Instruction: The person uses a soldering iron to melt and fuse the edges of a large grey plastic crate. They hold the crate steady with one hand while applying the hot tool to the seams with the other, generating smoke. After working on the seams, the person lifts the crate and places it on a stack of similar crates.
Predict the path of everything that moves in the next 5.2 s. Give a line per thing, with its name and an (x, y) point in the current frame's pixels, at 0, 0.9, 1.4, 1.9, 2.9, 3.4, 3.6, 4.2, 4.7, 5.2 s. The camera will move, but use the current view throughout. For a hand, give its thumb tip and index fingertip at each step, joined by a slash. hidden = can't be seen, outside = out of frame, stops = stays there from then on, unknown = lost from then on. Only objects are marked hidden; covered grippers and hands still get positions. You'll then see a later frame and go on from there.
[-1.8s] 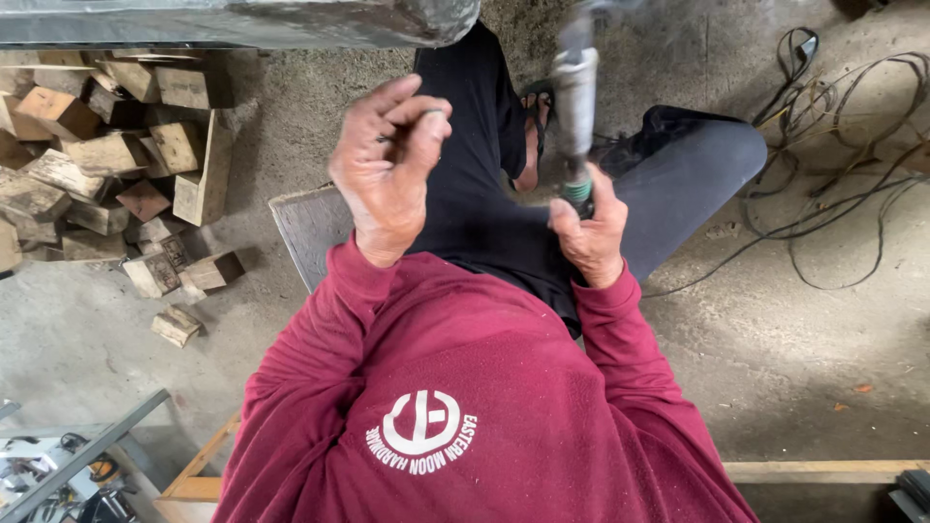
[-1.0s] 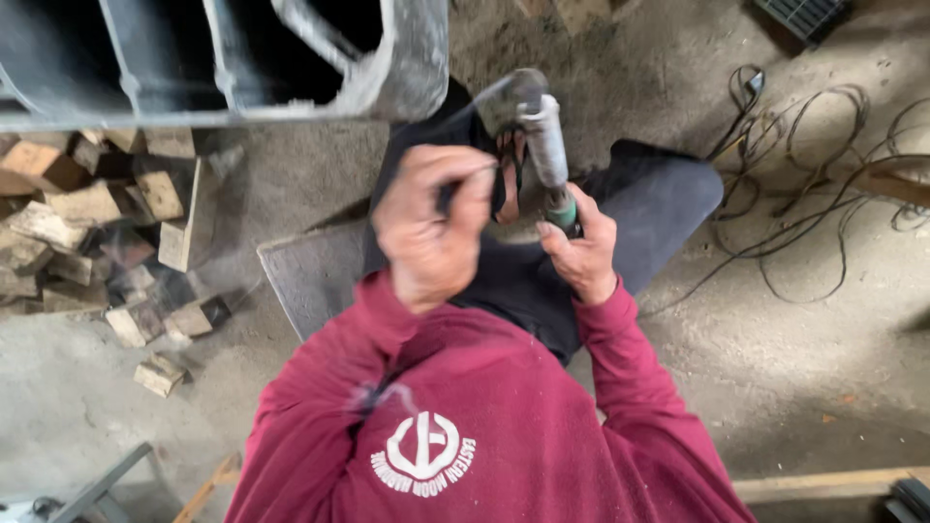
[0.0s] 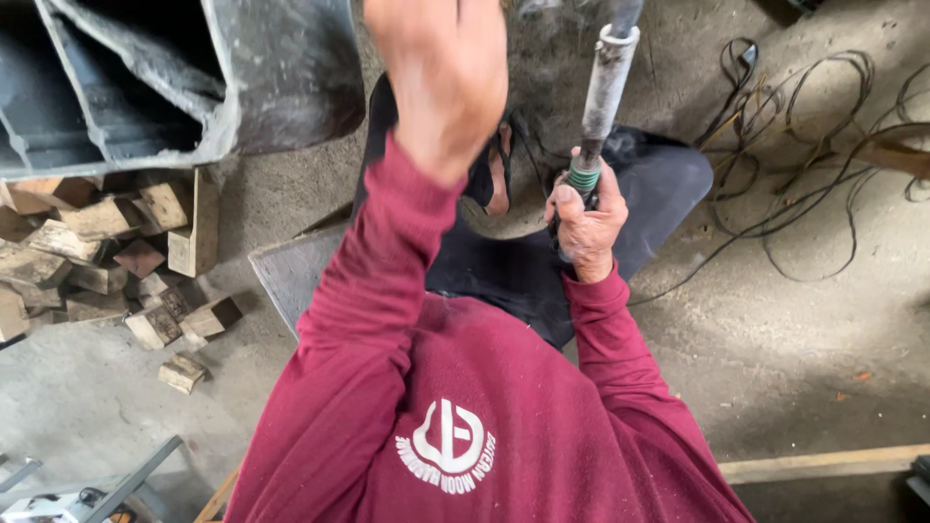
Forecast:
soldering iron with green handle: (597, 125) (460, 190) (460, 176) (477, 184) (490, 188) (475, 190) (470, 188) stops
thin dark plastic strip: hidden (313, 170) (310, 170) (307, 174) (266, 188) (274, 181) (272, 188) stops
right hand: (562, 187)/(576, 155) (463, 225)/(471, 193) (462, 215)/(476, 182) (473, 227)/(486, 194) (481, 232)/(496, 198) (474, 236)/(487, 200) (474, 232)/(483, 197) (483, 225)/(492, 189) stops

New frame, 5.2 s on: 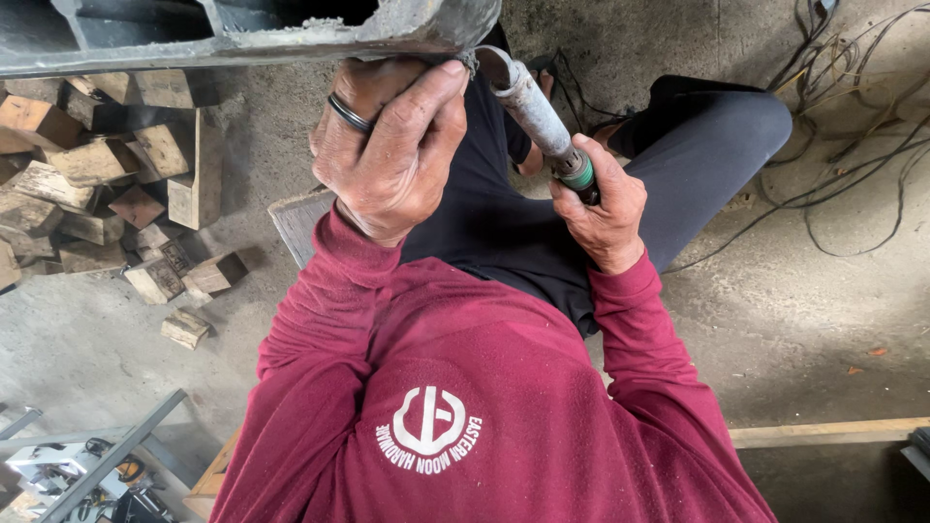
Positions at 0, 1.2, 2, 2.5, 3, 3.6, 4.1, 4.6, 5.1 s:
soldering iron with green handle: (551, 134) (574, 153) (536, 138) (533, 130) (538, 123) (514, 133) stops
right hand: (557, 178)/(580, 136) (563, 204)/(580, 162) (534, 185)/(549, 141) (530, 175)/(543, 133) (535, 167)/(552, 126) (509, 190)/(522, 150) (503, 188)/(516, 148) stops

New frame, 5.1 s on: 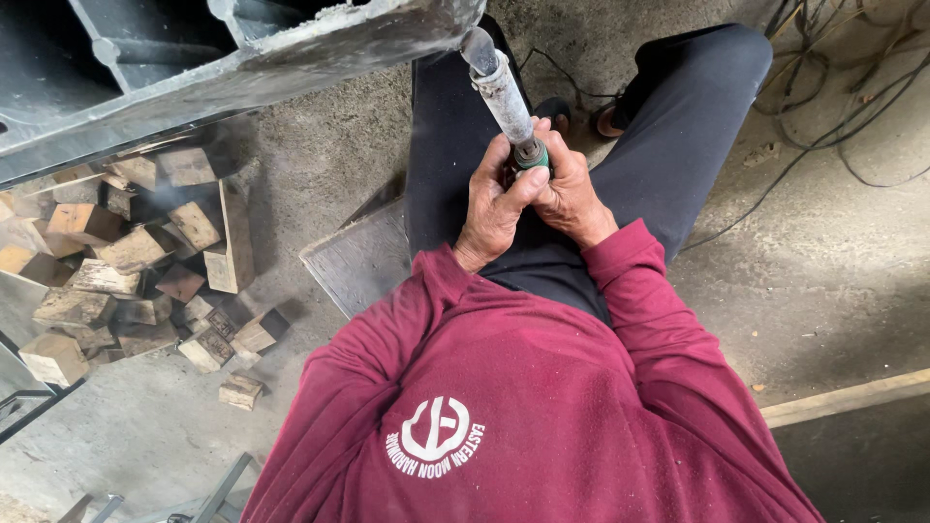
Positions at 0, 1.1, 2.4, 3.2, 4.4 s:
left hand: (540, 172)/(538, 125) (553, 185)/(545, 142) (545, 173)/(561, 126) (546, 172)/(562, 124) (550, 171)/(575, 118)
right hand: (521, 181)/(523, 138) (539, 200)/(527, 159) (531, 176)/(552, 134) stops

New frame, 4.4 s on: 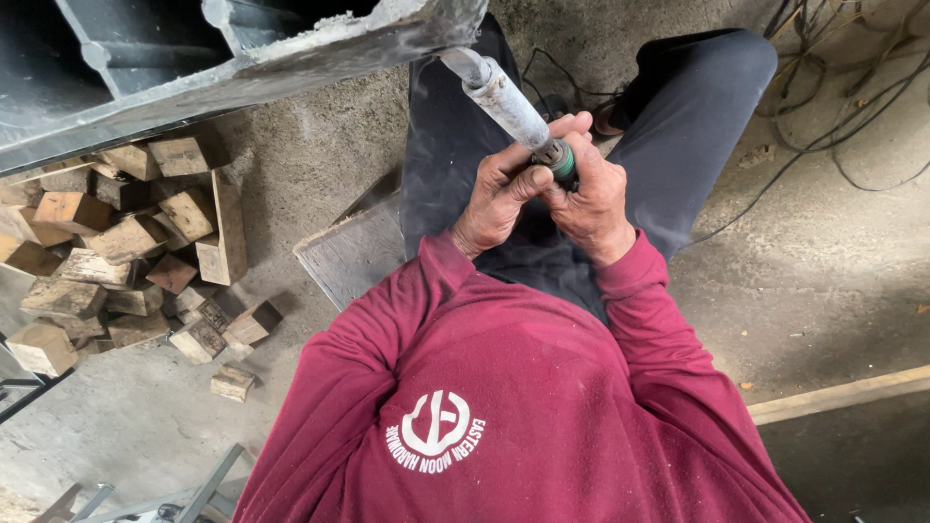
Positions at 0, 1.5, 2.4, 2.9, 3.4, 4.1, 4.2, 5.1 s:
soldering iron with green handle: (527, 128) (542, 143) (541, 120) (552, 108) (518, 149) (507, 183) (507, 179) (534, 173)
left hand: (547, 175)/(573, 122) (556, 193)/(571, 145) (560, 170)/(580, 118) (571, 150)/(596, 99) (561, 212)/(566, 159) (537, 256)/(560, 204) (538, 252)/(559, 201) (576, 248)/(592, 194)
right hand: (530, 172)/(558, 135) (540, 194)/(561, 154) (546, 168)/(570, 124) (552, 145)/(583, 99) (543, 219)/(525, 198) (551, 253)/(515, 221) (550, 250)/(512, 226) (594, 237)/(548, 230)

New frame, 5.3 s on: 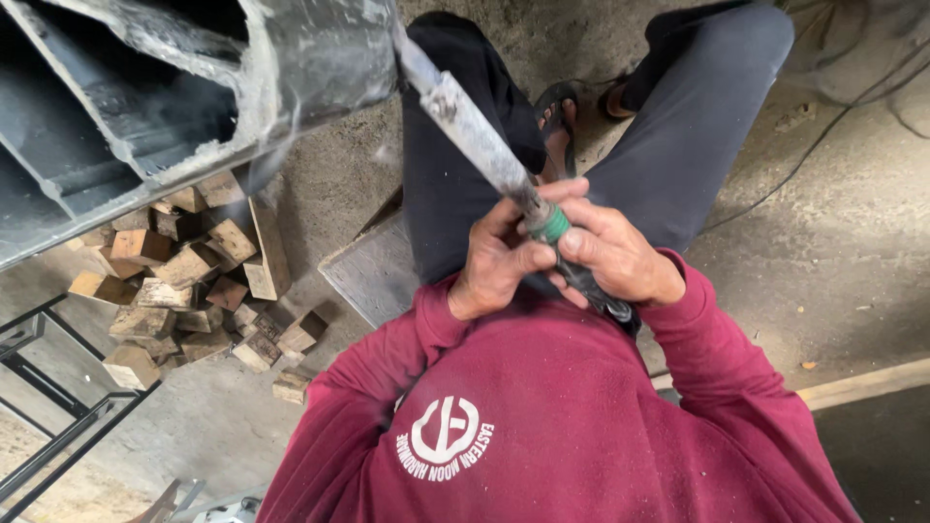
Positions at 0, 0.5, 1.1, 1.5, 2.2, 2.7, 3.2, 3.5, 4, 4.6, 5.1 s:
soldering iron with green handle: (506, 173) (515, 153) (530, 151) (526, 165) (520, 186) (526, 149) (522, 137) (524, 150) (522, 155) (520, 143) (519, 145)
left hand: (551, 256)/(564, 194) (569, 238)/(577, 174) (592, 235)/(597, 164) (591, 247)/(596, 177) (576, 263)/(583, 202) (579, 232)/(586, 167) (585, 226)/(590, 160) (584, 233)/(587, 168) (580, 250)/(585, 184) (572, 228)/(578, 160) (569, 229)/(576, 163)
right hand: (572, 239)/(532, 236) (590, 210)/(543, 218) (615, 202)/(564, 208) (613, 216)/(561, 222) (598, 238)/(547, 238) (606, 201)/(553, 218) (616, 191)/(560, 212) (618, 200)/(558, 218) (606, 217)/(551, 226) (598, 196)/(550, 217) (595, 201)/(542, 213)

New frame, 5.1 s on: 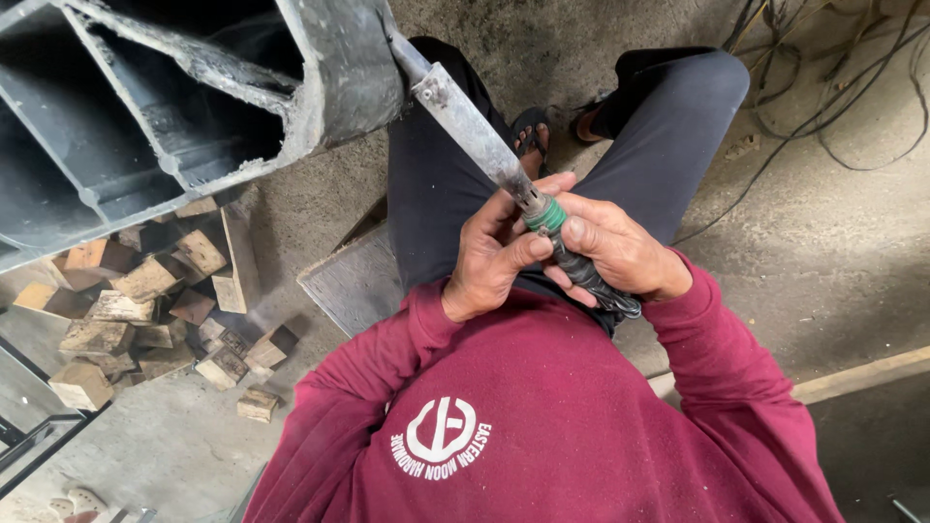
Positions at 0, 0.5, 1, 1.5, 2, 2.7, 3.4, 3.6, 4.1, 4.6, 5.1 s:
soldering iron with green handle: (503, 166) (508, 156) (508, 162) (505, 184) (505, 180) (476, 198) (524, 183) (541, 156) (552, 131) (552, 128) (564, 140)
left hand: (548, 242)/(554, 183) (554, 230)/(560, 172) (558, 230)/(562, 172) (547, 258)/(552, 202) (546, 253)/(551, 199) (499, 265)/(505, 211) (557, 247)/(560, 211) (582, 212)/(584, 183) (594, 178)/(602, 150) (595, 166)/(610, 135) (602, 187)/(613, 155)
right hand: (572, 217)/(523, 227) (582, 206)/(532, 217) (587, 205)/(534, 223) (575, 236)/(527, 244) (574, 233)/(525, 235) (518, 253)/(488, 249) (553, 229)/(565, 185) (570, 204)/(585, 155) (583, 170)/(593, 117) (578, 157)/(590, 114) (592, 172)/(599, 130)

